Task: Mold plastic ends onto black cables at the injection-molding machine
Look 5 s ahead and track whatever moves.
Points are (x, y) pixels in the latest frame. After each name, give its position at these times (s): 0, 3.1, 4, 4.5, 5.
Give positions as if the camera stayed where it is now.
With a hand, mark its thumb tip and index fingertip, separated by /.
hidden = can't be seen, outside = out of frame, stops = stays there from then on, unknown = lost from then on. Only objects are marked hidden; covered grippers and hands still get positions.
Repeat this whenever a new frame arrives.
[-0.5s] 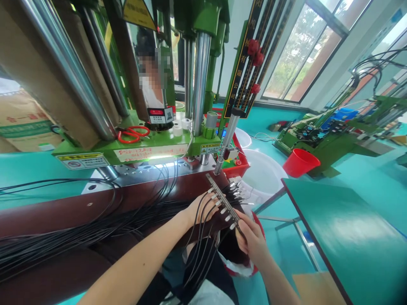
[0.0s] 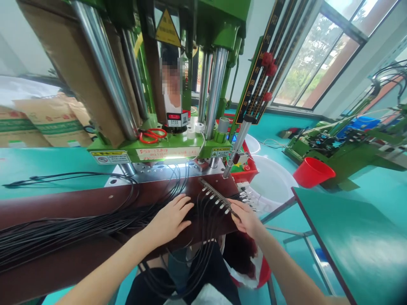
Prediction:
metal connector jig bar: (218, 196) (205, 194) stops
small bunch of black cables: (207, 230) (196, 216) stops
small bunch of black cables: (177, 186) (177, 186) (180, 179) (178, 175) (195, 184)
left hand: (190, 219)/(194, 206) (167, 183)/(169, 185) (177, 163)/(180, 164) (176, 162)/(179, 157) (188, 166)/(194, 167)
right hand: (230, 204)/(224, 200) (176, 154)/(176, 154) (201, 164)/(199, 163) unknown

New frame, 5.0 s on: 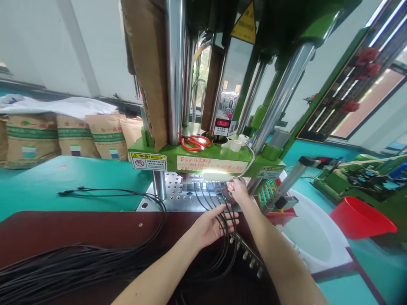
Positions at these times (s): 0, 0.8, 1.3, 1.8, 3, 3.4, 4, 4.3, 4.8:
metal connector jig bar: (249, 252) (249, 252) (249, 252) (249, 252) (213, 183) hidden hidden hidden hidden
metal connector jig bar: hidden (209, 195) (229, 207) (230, 215) (236, 218) stops
small bunch of black cables: (230, 278) (230, 278) (230, 278) (230, 278) (220, 221) (213, 215) (215, 219) (214, 215) (213, 215)
small bunch of black cables: (226, 225) (222, 303) (73, 185) (120, 190) stops
left hand: (224, 204)/(230, 206) (236, 298)/outside (36, 170)/(38, 173) (120, 187)/(116, 197) (235, 216)/(233, 221) (218, 193)/(218, 197) (204, 183)/(202, 183) (195, 186)/(194, 179) (196, 182)/(197, 181)
right hand: (231, 171)/(228, 175) (237, 191)/(235, 196) (253, 209)/(255, 213) (259, 244)/(256, 239) (223, 177)/(224, 176) unknown

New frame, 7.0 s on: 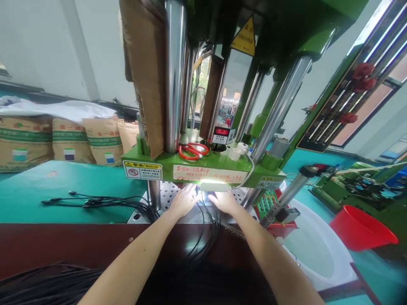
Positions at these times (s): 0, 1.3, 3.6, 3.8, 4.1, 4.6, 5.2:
small bunch of black cables: (211, 225) (209, 236) stops
left hand: (201, 195)/(199, 185) (200, 248)/(206, 238) unknown

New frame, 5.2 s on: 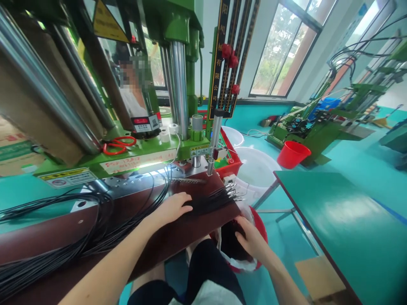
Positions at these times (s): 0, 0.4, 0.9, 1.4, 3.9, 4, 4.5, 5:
small bunch of black cables: hidden (189, 189) (195, 200) (201, 199) (209, 195) (208, 197) (200, 202) (203, 205)
left hand: (191, 205)/(192, 204) (180, 197)/(178, 202) (183, 210)/(182, 210) (187, 208)/(184, 206) outside outside (183, 212)/(184, 209) (188, 210)/(187, 214)
right hand: (240, 232)/(232, 215) (217, 238)/(206, 228) (215, 191)/(217, 182) (222, 187)/(229, 175) (231, 176)/(233, 170) (231, 179)/(234, 171) (237, 181)/(236, 177) (235, 185)/(236, 186)

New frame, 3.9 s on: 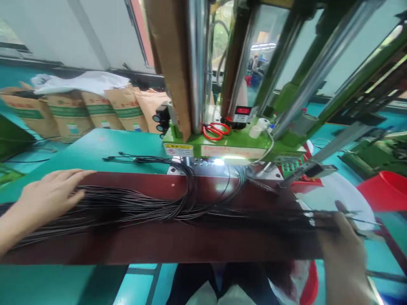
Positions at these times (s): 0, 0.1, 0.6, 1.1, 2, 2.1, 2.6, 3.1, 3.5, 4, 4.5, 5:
metal connector jig bar: (261, 184) (261, 184) (261, 184) (261, 184) (261, 184) (261, 184) (261, 184) (260, 186) (266, 199) (289, 213) (280, 209) (284, 214)
small bunch of black cables: (286, 216) (286, 218) (285, 224) (287, 229) outside outside outside (267, 302) (266, 303) (271, 296) (270, 296) (266, 293)
left hand: (83, 183)/(91, 174) (129, 198)/(139, 185) (260, 224)/(258, 219) (265, 224)/(260, 226) outside (295, 303)/outside (299, 277)/(296, 289) (283, 246)/(275, 247) (280, 239)/(270, 239) (304, 248)/(289, 249) (290, 243)/(281, 245) (287, 240)/(277, 245)
right hand: (336, 211)/(341, 205) (337, 216)/(342, 206) (357, 228)/(350, 219) (345, 230)/(343, 229) outside/(271, 300) (281, 298)/(258, 266) (288, 271)/(262, 241) (275, 196)/(268, 188) (283, 219)/(277, 216) (307, 233)/(289, 219) (300, 238)/(284, 222) (303, 236)/(287, 219)

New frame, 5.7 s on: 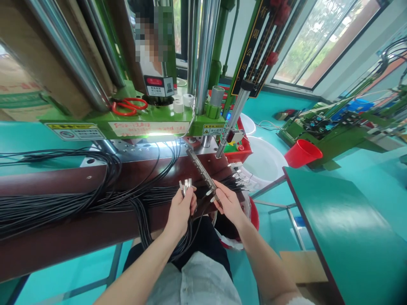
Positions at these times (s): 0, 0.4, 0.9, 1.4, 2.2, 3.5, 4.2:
metal connector jig bar: (205, 175) (204, 178) (198, 179) (196, 181) (195, 183) (192, 185) (190, 189)
left hand: (194, 187)/(196, 191) (205, 193)/(202, 199) (202, 192)/(199, 200) (194, 192)/(192, 197) (177, 187)/(176, 193) (170, 185)/(171, 199) (177, 184)/(172, 199)
right hand: (217, 189)/(211, 180) (216, 190)/(209, 182) (213, 194)/(207, 184) (213, 193)/(207, 186) (212, 193)/(206, 186) (211, 194)/(204, 188) (209, 199)/(202, 192)

